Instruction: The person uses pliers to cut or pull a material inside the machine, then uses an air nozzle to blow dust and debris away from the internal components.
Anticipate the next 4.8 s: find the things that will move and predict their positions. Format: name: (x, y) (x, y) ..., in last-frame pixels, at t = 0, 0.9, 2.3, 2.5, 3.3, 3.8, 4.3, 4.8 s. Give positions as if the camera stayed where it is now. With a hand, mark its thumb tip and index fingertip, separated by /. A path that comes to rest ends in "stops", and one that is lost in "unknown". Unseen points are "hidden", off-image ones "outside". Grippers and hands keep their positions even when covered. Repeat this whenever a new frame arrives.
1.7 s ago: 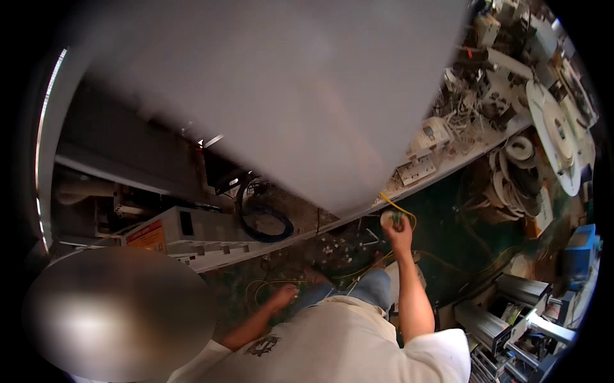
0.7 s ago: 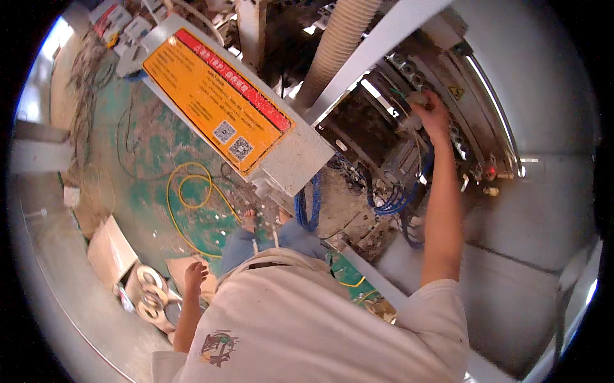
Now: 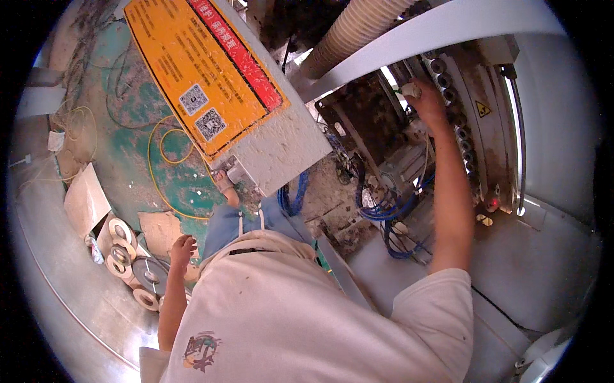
small oil bottle with green nozzle: (411, 90) (429, 87) (455, 135) (457, 137) (481, 156) (472, 164) (470, 167) (441, 158)
left hand: (190, 239)/(192, 236) (196, 247)/(197, 243) (176, 220)/(177, 217) (176, 219)/(176, 215) (185, 216)/(186, 213) (192, 219)/(192, 216) (189, 219)/(190, 216) (187, 215)/(188, 212)
right hand: (407, 96)/(411, 79) (423, 90)/(429, 75) (458, 135)/(459, 134) (460, 136)/(461, 134) (474, 154)/(483, 145) (468, 169)/(475, 156) (468, 169)/(472, 162) (438, 161)/(447, 154)

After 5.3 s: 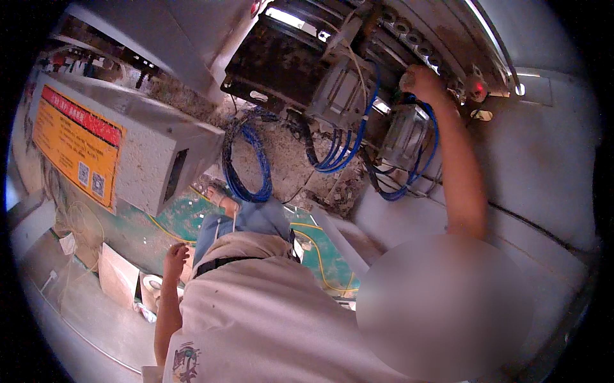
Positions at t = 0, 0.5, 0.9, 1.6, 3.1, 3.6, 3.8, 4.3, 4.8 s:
small oil bottle with green nozzle: (408, 81) (399, 49) (413, 62) (424, 89) (369, 241) (372, 192) hidden hidden hidden
left hand: (184, 248)/(185, 245) (181, 249)/(182, 246) (183, 247)/(184, 244) (175, 243)/(176, 239) (373, 243)/(371, 239) (374, 196)/(375, 188) (371, 217)/(368, 207) (422, 323)/(415, 330) (421, 360)/(418, 361)
right hand: (401, 85)/(406, 70) (391, 52)/(402, 39) (403, 66)/(411, 54) (412, 78)/(423, 83) (339, 303)/(335, 299) (315, 337)/(311, 336) (336, 324)/(334, 322) (408, 346)/(413, 339) (403, 346)/(402, 340)

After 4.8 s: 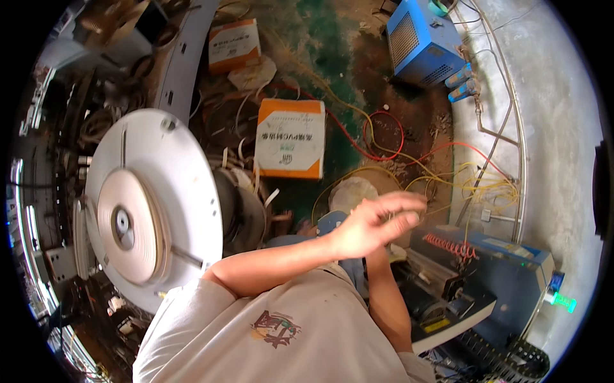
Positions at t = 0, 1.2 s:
left hand: (408, 224)/(419, 209) outside
right hand: (378, 199)/(366, 191) (417, 51)/(420, 55)

